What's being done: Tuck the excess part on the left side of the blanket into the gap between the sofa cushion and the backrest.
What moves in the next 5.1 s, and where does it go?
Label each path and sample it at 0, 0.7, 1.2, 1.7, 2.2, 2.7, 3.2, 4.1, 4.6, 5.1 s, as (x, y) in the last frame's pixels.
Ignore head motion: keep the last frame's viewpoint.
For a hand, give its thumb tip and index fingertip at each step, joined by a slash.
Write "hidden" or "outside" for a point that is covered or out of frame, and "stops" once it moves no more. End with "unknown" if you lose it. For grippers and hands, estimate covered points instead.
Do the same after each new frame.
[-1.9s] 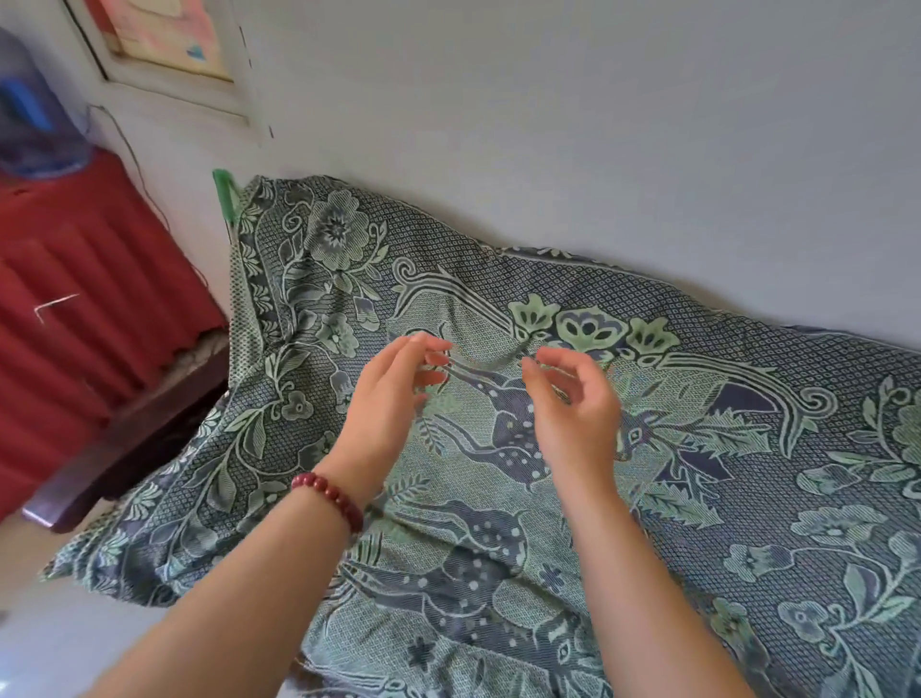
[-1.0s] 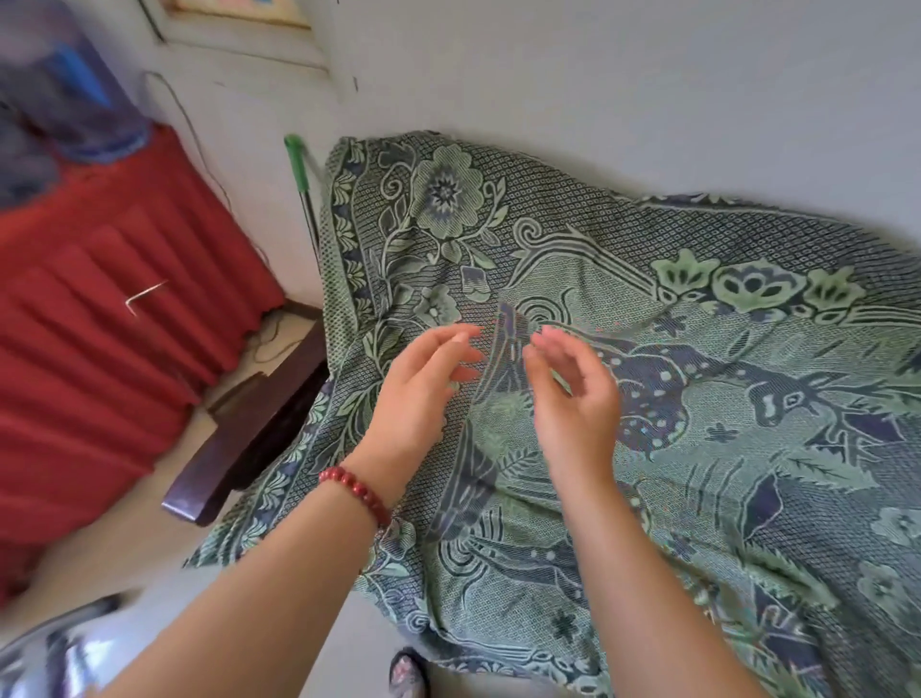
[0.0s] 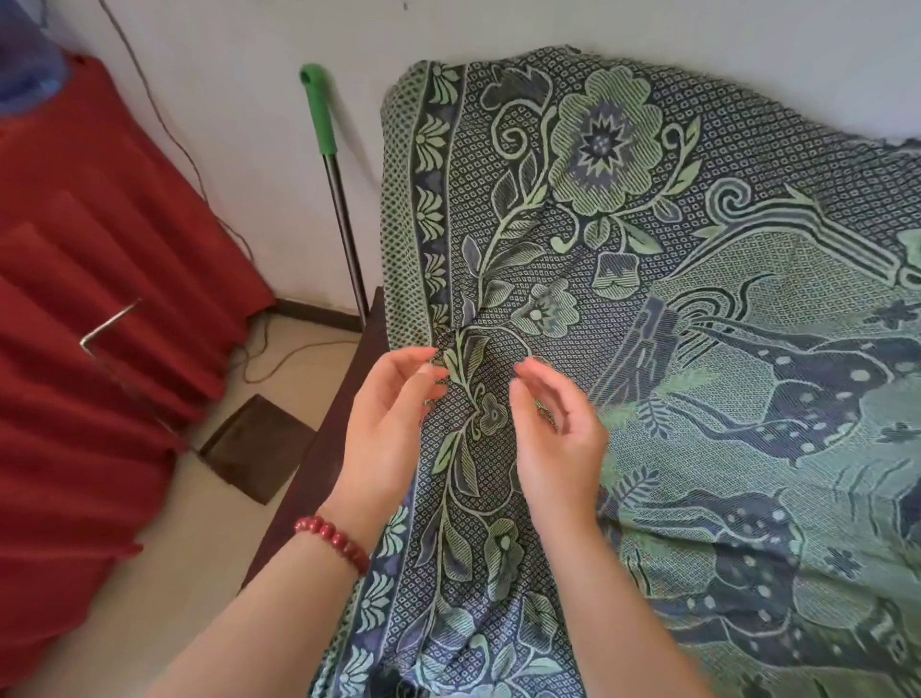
green and navy patterned blanket: (662, 396) (662, 396) (554, 417) (543, 421) (546, 436) (553, 444) (541, 460) (550, 434) (551, 432) (542, 435)
left hand: (427, 365)/(442, 353) (431, 427)/(434, 413) (447, 437)/(432, 401) (456, 449)/(434, 412) (408, 424)/(416, 400) (408, 418)/(410, 412) (406, 427)/(412, 408) (431, 422)/(420, 406) (461, 441)/(444, 414) (458, 437)/(418, 427)
right hand: (513, 383)/(521, 360) (474, 421)/(475, 407) (452, 415)/(437, 396) (437, 409)/(423, 397) (440, 435)/(438, 415) (474, 451)/(478, 430) (442, 456)/(443, 434) (449, 457)/(468, 427) (464, 455)/(476, 428) (458, 454)/(469, 428)

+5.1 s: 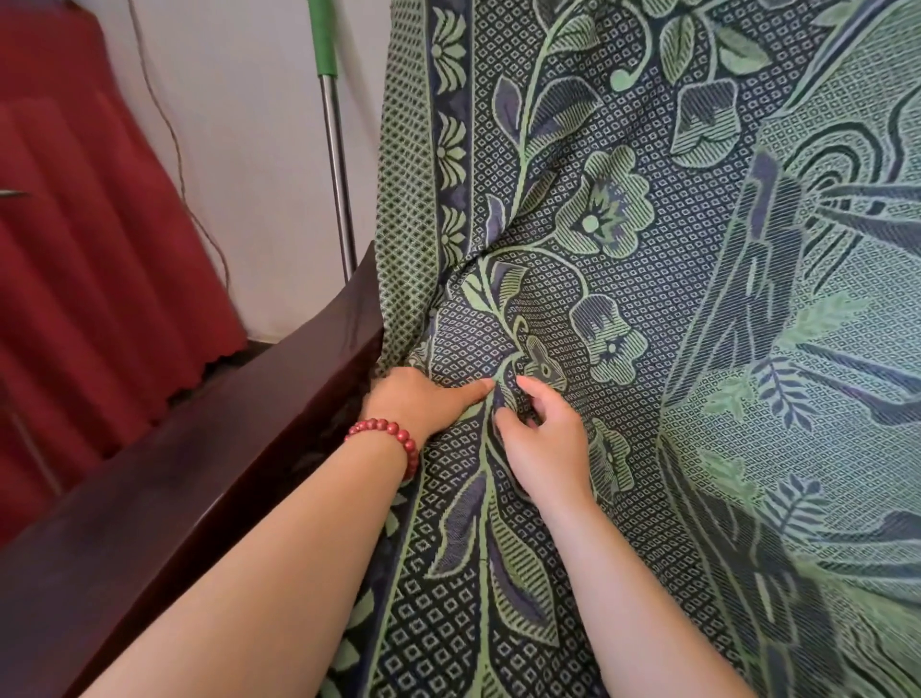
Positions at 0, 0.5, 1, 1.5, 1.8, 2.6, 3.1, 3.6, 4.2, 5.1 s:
green and navy patterned blanket: (640, 367) (650, 369) (679, 394) (676, 427) (681, 437) (692, 473) (689, 471) (698, 471) (689, 463) (684, 469)
left hand: (494, 383)/(425, 396) (460, 396)/(424, 385) (486, 382)/(444, 391) (386, 467)/(390, 430) (331, 499)/(341, 463) (375, 518)/(352, 474) (353, 533)/(382, 471) (396, 488)/(376, 502) (452, 506)/(359, 478) (422, 494)/(391, 469)
right hand: (498, 407)/(511, 371) (481, 406)/(491, 370) (514, 439)/(527, 396) (513, 481)/(511, 431) (515, 496)/(514, 437) (505, 514)/(507, 451) (514, 512)/(513, 447) (510, 508)/(509, 443) (514, 507)/(517, 444) (482, 501)/(488, 441)

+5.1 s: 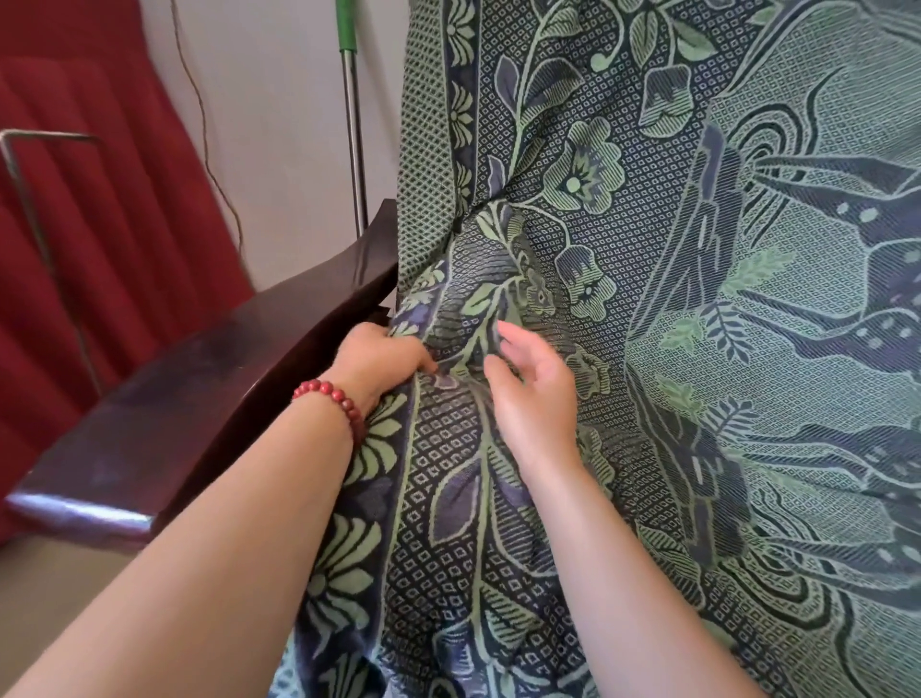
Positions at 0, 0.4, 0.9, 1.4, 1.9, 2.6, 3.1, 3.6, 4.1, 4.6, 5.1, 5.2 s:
green and navy patterned blanket: (633, 345) (638, 352) (640, 359) (644, 365) (627, 374) (632, 406) (620, 395) (623, 392) (638, 373) (657, 339) (638, 341) (635, 329)
left hand: (439, 368)/(413, 358) (446, 358)/(380, 302) (462, 397)/(423, 351) (421, 390)/(390, 400) (422, 430)/(375, 429) (460, 524)/(389, 497) (387, 537)/(359, 509) (455, 407)/(381, 417) (433, 404)/(364, 385) (465, 295)/(423, 301) (482, 313)/(438, 310) (481, 304)/(448, 302)
right hand: (486, 358)/(491, 319) (494, 370)/(495, 334) (501, 371)/(505, 331) (489, 370)/(490, 327) (468, 385)/(468, 341) (472, 411)/(473, 368) (442, 420)/(445, 381) (473, 403)/(474, 364) (489, 409)/(492, 369) (532, 382)/(533, 344) (507, 353)/(509, 322) (491, 334)/(493, 304)

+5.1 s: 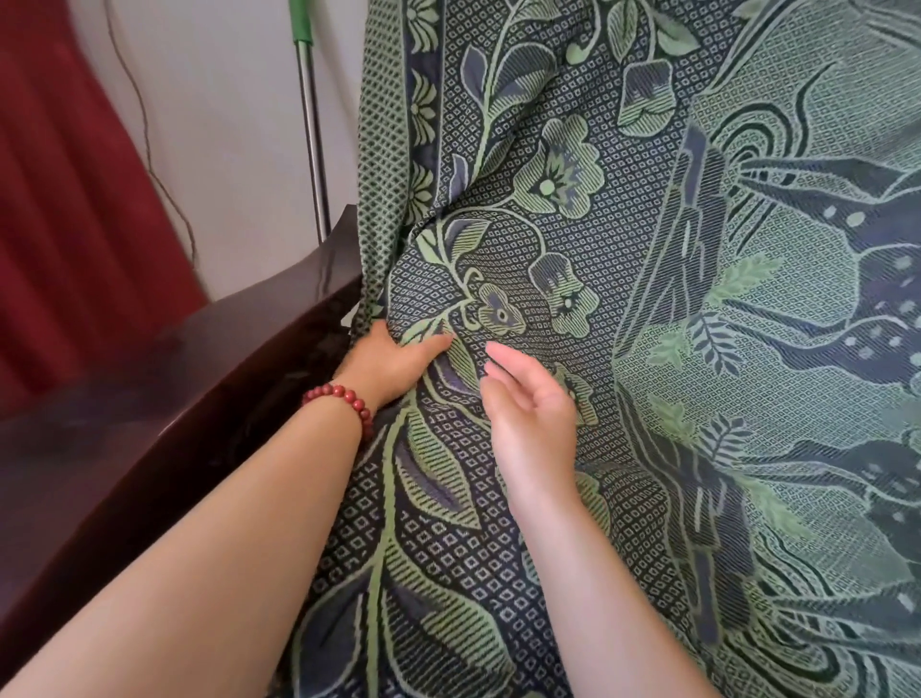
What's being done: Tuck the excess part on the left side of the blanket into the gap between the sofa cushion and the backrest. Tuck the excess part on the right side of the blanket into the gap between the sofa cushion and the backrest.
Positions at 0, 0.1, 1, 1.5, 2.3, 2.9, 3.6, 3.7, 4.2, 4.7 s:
green and navy patterned blanket: (626, 360) (623, 348) (622, 327) (640, 362) (734, 422) stops
left hand: (452, 332)/(403, 327) (450, 322)/(414, 319) (467, 315)/(397, 308) (452, 353)/(390, 351) (516, 330)/(474, 272) outside unknown
right hand: (479, 382)/(481, 344) (461, 359)/(463, 323) (475, 335)/(484, 300) (497, 379)/(509, 341) (557, 370)/(571, 334) outside unknown

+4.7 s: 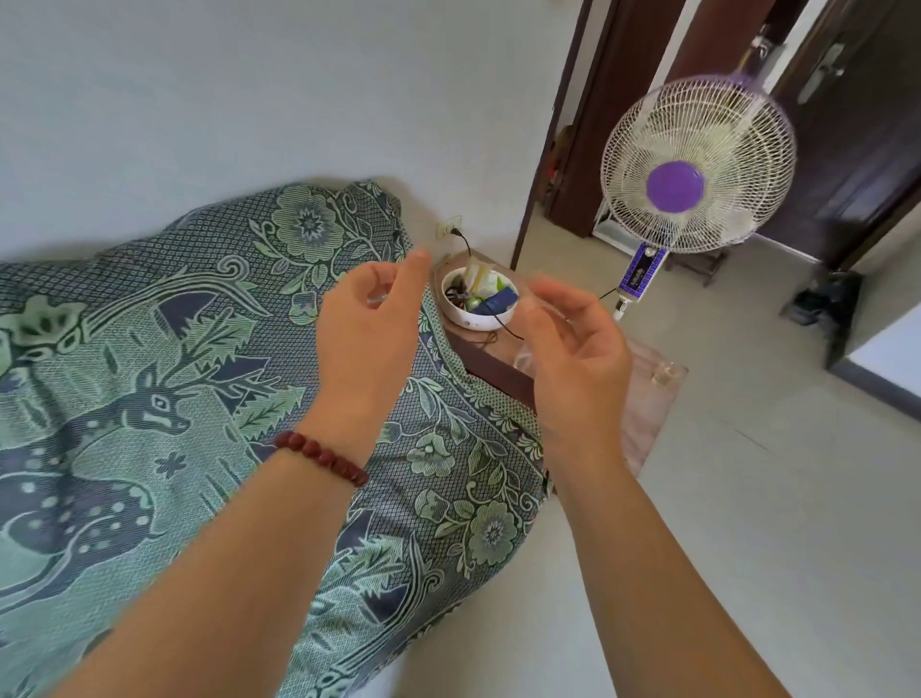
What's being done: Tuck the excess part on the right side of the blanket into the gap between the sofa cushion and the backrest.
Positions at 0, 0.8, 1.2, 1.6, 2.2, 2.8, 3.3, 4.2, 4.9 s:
green and navy patterned blanket: (216, 446) (216, 446) (216, 446) (216, 446) (216, 446) (422, 438) (416, 432) (416, 437) (407, 439)
left hand: (418, 240)/(425, 277) (516, 212)/(521, 233) (479, 304)/(482, 314) (472, 379)/(470, 384) (465, 403)/(472, 409) (461, 412)/(468, 417) (465, 412)/(467, 416) (467, 412)/(464, 417) (457, 419)/(458, 423)
right hand: (519, 301)/(530, 283) (558, 232)/(558, 222) (519, 308)/(524, 299) (486, 383)/(488, 377) (490, 406)/(490, 401) (482, 427)/(493, 409) (474, 452)/(479, 413) (481, 431)/(487, 429) (462, 433)/(457, 413)

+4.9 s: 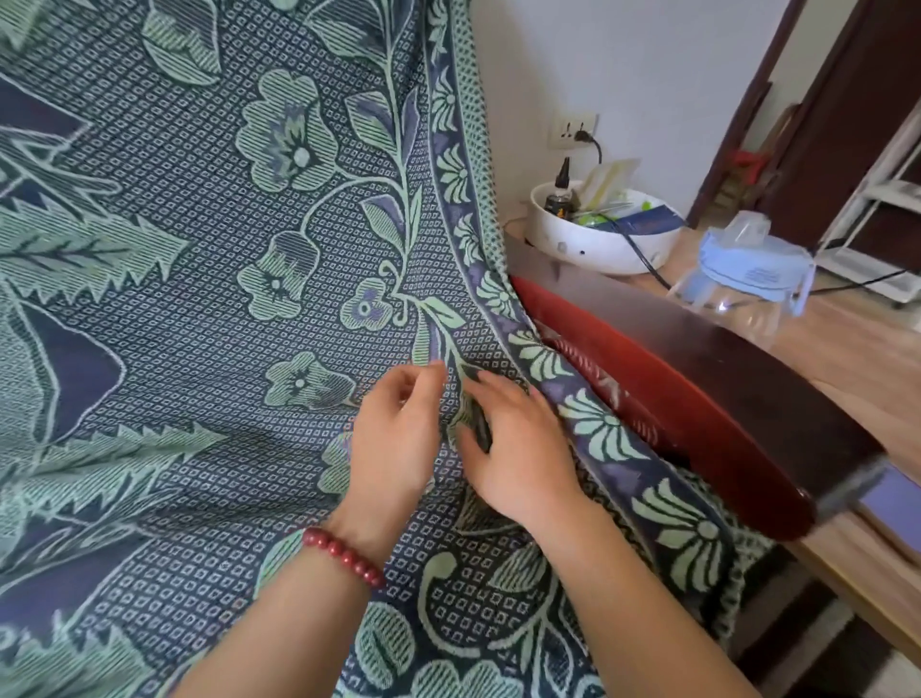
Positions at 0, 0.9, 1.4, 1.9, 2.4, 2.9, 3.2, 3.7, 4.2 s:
green and navy patterned blanket: (288, 374) (287, 365) (278, 339) stops
left hand: (434, 355)/(444, 380) (399, 356)/(410, 372) (394, 355)/(406, 376) (389, 352)/(404, 373) (397, 339)/(410, 355) (380, 311)/(392, 331) (368, 333)/(382, 351) (360, 338)/(375, 351) (357, 335)/(371, 354)
right hand: (453, 416)/(463, 370) (439, 348)/(491, 317) (459, 323)/(470, 296) (458, 342)/(467, 325) (416, 303)/(467, 276) (439, 329)/(472, 295) (459, 320)/(484, 291) (464, 298)/(469, 290) (439, 305)/(470, 275)

